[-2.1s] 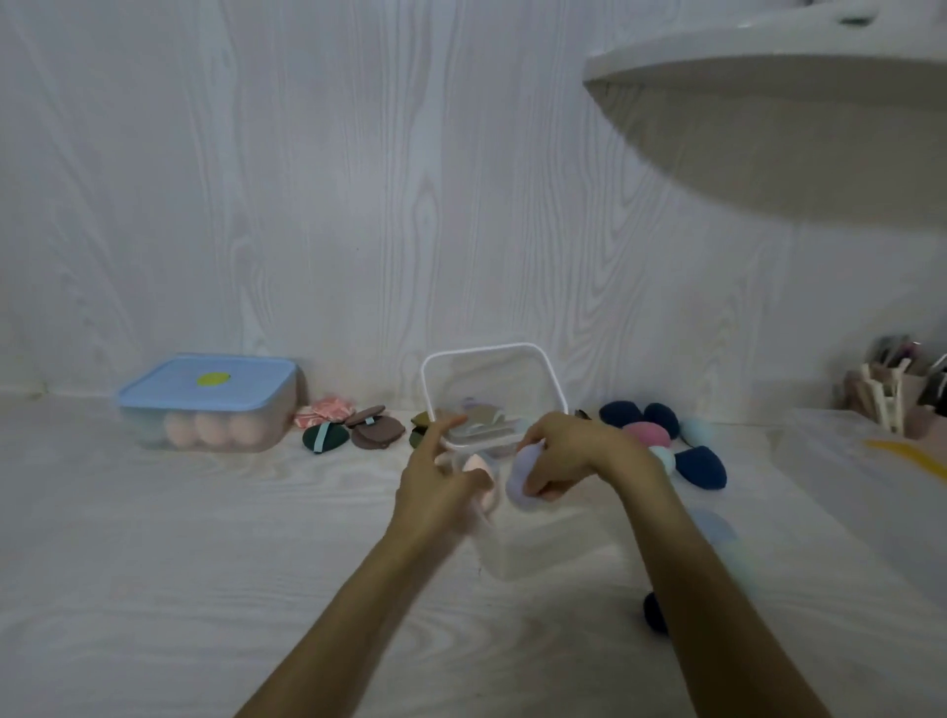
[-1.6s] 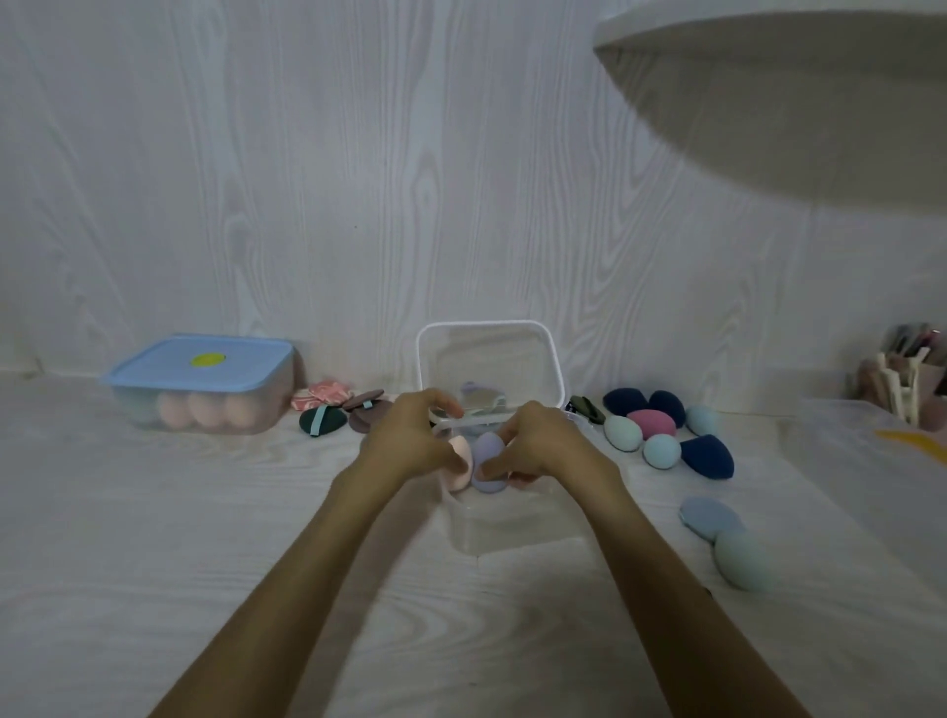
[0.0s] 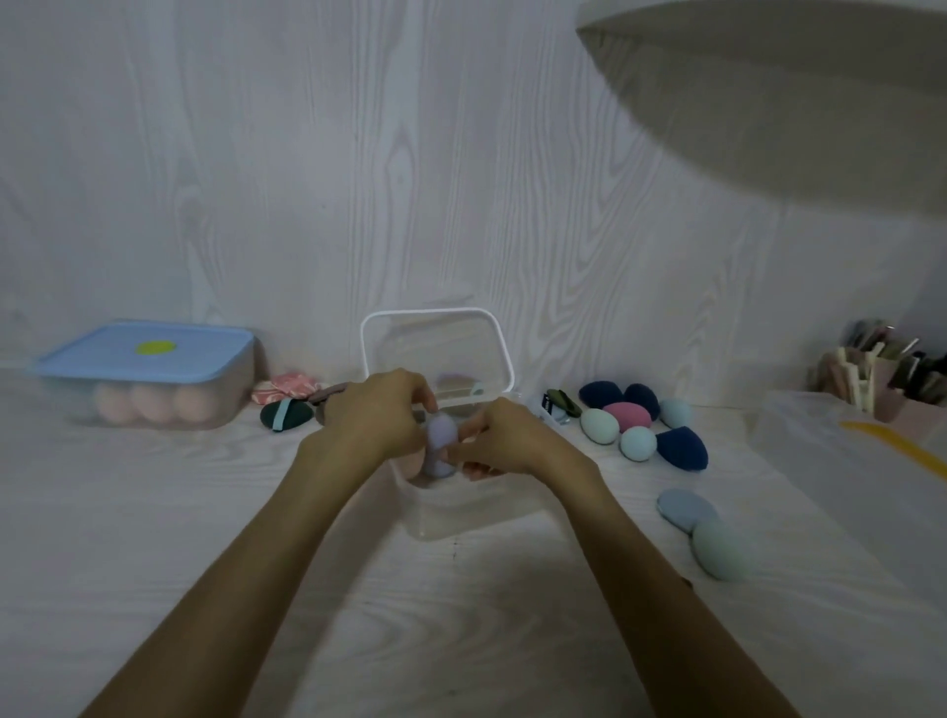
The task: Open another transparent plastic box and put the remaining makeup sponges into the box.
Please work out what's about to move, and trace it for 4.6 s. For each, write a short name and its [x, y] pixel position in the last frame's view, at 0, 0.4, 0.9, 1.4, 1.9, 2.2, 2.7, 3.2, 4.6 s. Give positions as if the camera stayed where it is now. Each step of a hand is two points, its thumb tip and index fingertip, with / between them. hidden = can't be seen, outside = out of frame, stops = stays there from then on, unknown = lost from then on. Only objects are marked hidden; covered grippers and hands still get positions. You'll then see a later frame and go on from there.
pale mint makeup sponge: [599, 425] [599, 425] [588, 421] [544, 346] [484, 433] [470, 436] [468, 439] [467, 441] [479, 433]
pale green makeup sponge: [721, 549] [721, 549] [721, 549] [721, 549] [721, 549] [721, 549] [715, 550] [710, 552] [508, 437]
left hand: [421, 433]/[433, 403] [424, 435]/[458, 409] [415, 433]/[456, 413] [432, 448]/[455, 412] [457, 444]/[453, 409] [455, 434]/[457, 403] [451, 433]/[476, 411] [446, 431]/[472, 412] [458, 427]/[463, 402]
right hand: [443, 450]/[451, 452] [440, 450]/[448, 451] [598, 420]/[589, 406] [529, 367]/[551, 326] [481, 452]/[484, 421] [460, 451]/[470, 432] [512, 413]/[508, 398] [681, 563]/[721, 521] [510, 443]/[514, 419]

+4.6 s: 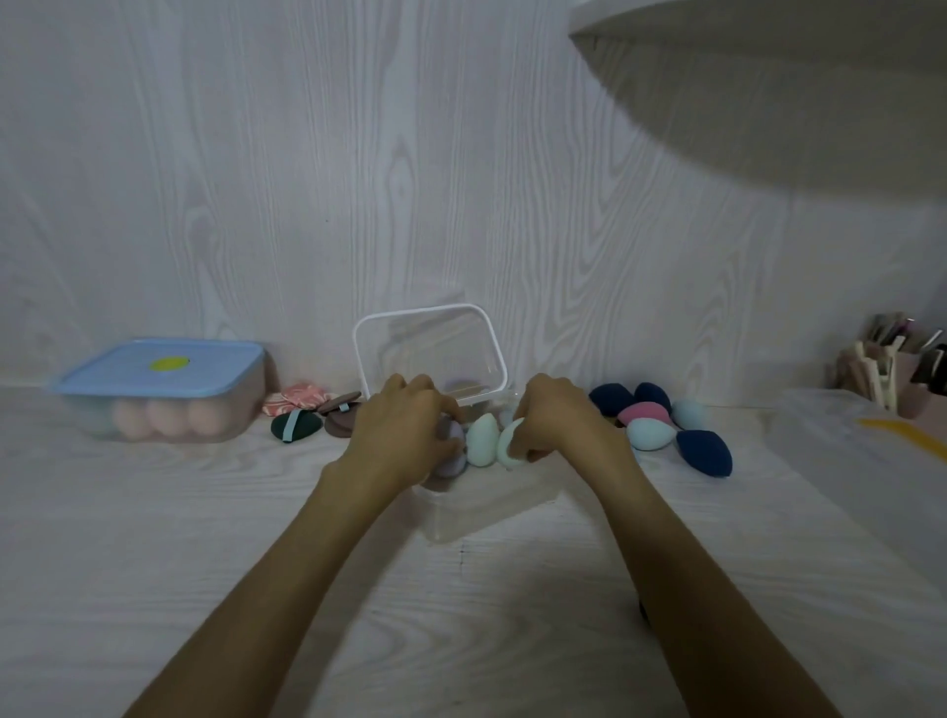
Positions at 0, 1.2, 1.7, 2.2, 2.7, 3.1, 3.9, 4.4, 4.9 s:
clear plastic box with white-rimmed hinged lid: [485, 471] [505, 483] [507, 478] [513, 467] [516, 468] [506, 476] stops
pale green makeup sponge: [513, 443] [514, 423] [509, 436] hidden hidden hidden hidden hidden hidden
light blue makeup sponge: [650, 434] [650, 434] [650, 434] [643, 433] [550, 370] [516, 419] [515, 423] [518, 424] [518, 411]
navy makeup sponge: [704, 452] [704, 452] [704, 452] [704, 452] [704, 452] [704, 452] [704, 452] [619, 392] [528, 452]
left hand: [463, 434]/[468, 409] [516, 444]/[512, 415] [511, 446]/[518, 404] [512, 440]/[516, 404] [509, 438]/[506, 407] [508, 429]/[506, 403] [506, 433]/[521, 414] stops
right hand: [516, 449]/[520, 424] [509, 427]/[507, 406] [521, 419]/[508, 414] [644, 437]/[678, 424] [537, 387]/[540, 356] [512, 428]/[526, 406] [646, 412]/[663, 399] [622, 399]/[620, 384] [525, 444]/[533, 419]

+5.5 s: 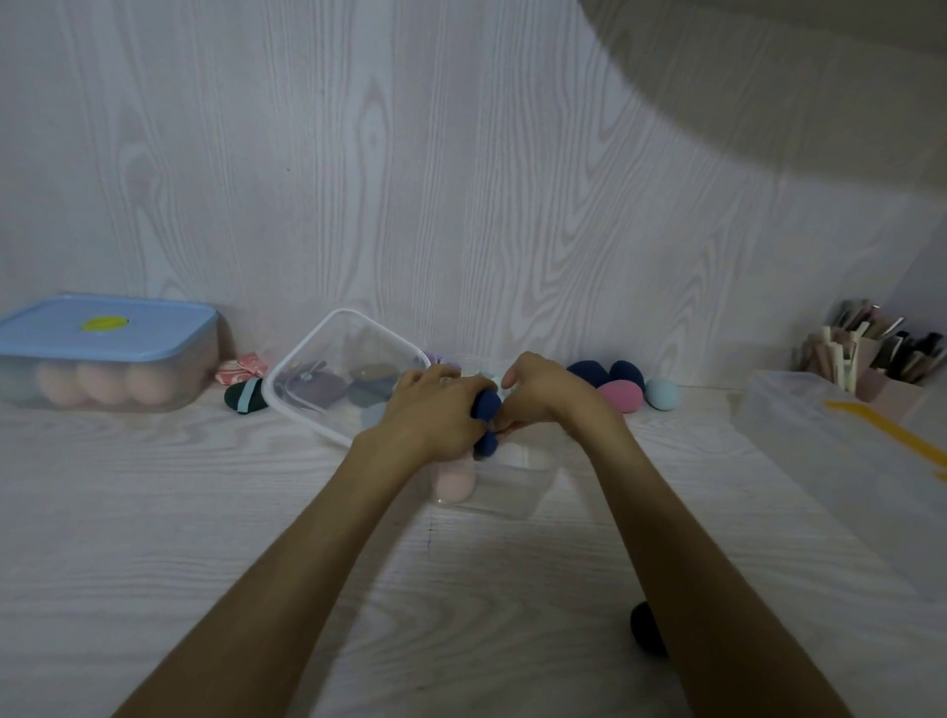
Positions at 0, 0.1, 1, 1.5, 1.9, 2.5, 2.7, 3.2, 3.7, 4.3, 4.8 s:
navy makeup sponge: [485, 422] [486, 422] [491, 425] [484, 406] [483, 402] [490, 410] stops
bright pink makeup sponge: [620, 395] [620, 395] [616, 358] [504, 442] [494, 442] stops
light blue makeup sponge: [661, 394] [661, 394] [661, 394] [661, 394] [661, 394] [661, 394] [661, 394] [661, 394] [661, 394] [654, 398] [573, 364]
left hand: [486, 417]/[497, 384] [484, 418]/[494, 388] [488, 413]/[503, 383] [489, 416]/[499, 381] [487, 412]/[500, 386] [488, 442]/[498, 383] [489, 440]/[498, 383] [488, 435]/[496, 384] [498, 441]/[498, 395] [490, 439]/[501, 383] [495, 443]/[513, 402]
right hand: [489, 429]/[504, 388] [489, 433]/[502, 389] [611, 371]/[619, 360] [504, 451]/[513, 420] [489, 456]/[502, 421] [525, 403]/[514, 375] [518, 398]/[509, 373] [503, 449]/[502, 402] [502, 448]/[497, 404] [640, 411]/[654, 380] [563, 375]/[569, 358]

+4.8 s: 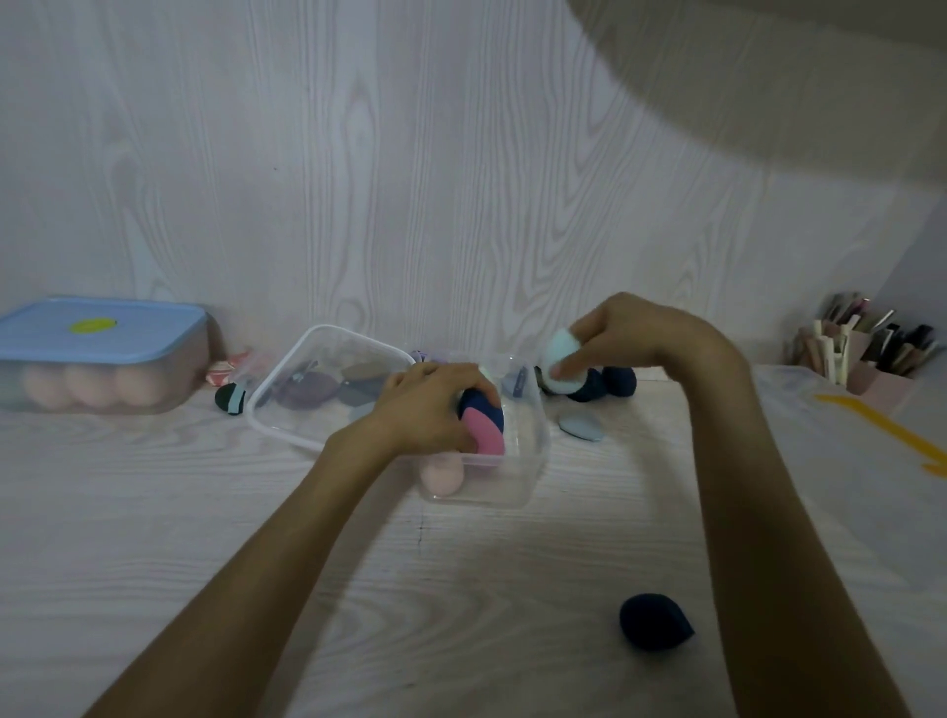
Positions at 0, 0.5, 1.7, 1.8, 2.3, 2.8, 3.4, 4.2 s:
light blue makeup sponge: [562, 361] [499, 455] [483, 479] stops
navy makeup sponge: [618, 380] [618, 380] [618, 380] [618, 380] [621, 383] [520, 357] [502, 339] [490, 394]
left hand: [486, 440]/[503, 399] [480, 437]/[495, 409] [490, 426]/[493, 419] [490, 429]/[493, 415] [494, 432]/[510, 393] [495, 426]/[507, 394] [498, 425]/[504, 394] [496, 421]/[493, 402]
right hand: [552, 372]/[559, 355] [487, 451]/[512, 417] [571, 352]/[552, 340] [632, 346]/[622, 319] [621, 403]/[634, 373] [513, 389]/[516, 345] [511, 343]/[525, 308] [503, 407]/[509, 382]

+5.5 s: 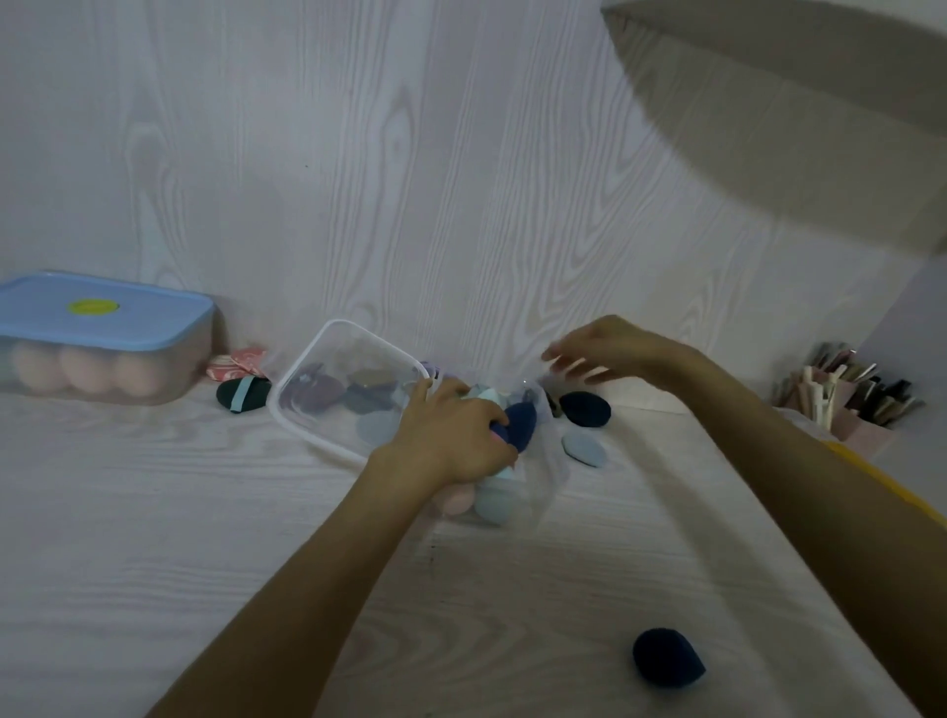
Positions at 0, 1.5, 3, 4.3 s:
clear plastic box with white-rimmed hinged lid: [485, 459] [485, 457] [484, 459] [470, 497]
bright pink makeup sponge: hidden [504, 451] [500, 449] [430, 469]
navy makeup sponge: [516, 425] [508, 432] [506, 432] [490, 538]
navy makeup sponge: [584, 409] [544, 408] [523, 443] [437, 521]
left hand: [509, 438]/[506, 420] [506, 447]/[513, 408] [507, 448]/[515, 409] [371, 435]/[410, 447]
right hand: [546, 354]/[547, 364] [521, 441]/[531, 415] [518, 455]/[538, 417] [637, 676]/[598, 633]

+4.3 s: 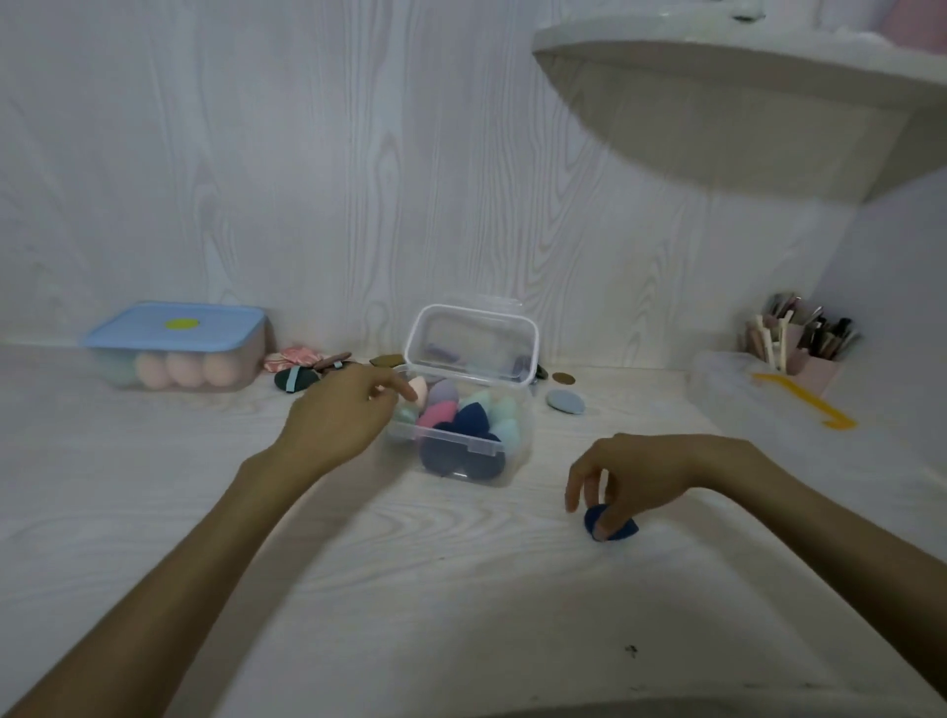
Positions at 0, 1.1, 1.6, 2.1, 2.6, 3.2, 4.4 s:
navy makeup sponge: [610, 523] [444, 382] [410, 433] [409, 443] [409, 443] hidden hidden
left hand: [391, 387]/[418, 394] [380, 376]/[381, 360] [382, 405]/[386, 388] [380, 403]/[388, 390] [381, 386]/[398, 402] [460, 452]/[444, 358] [433, 439]/[437, 408]
right hand: [587, 533]/[564, 513] [438, 375]/[440, 378] [414, 416]/[397, 419] [409, 407]/[394, 411] [508, 307]/[533, 299] [476, 460]/[466, 391] [486, 444]/[467, 394]

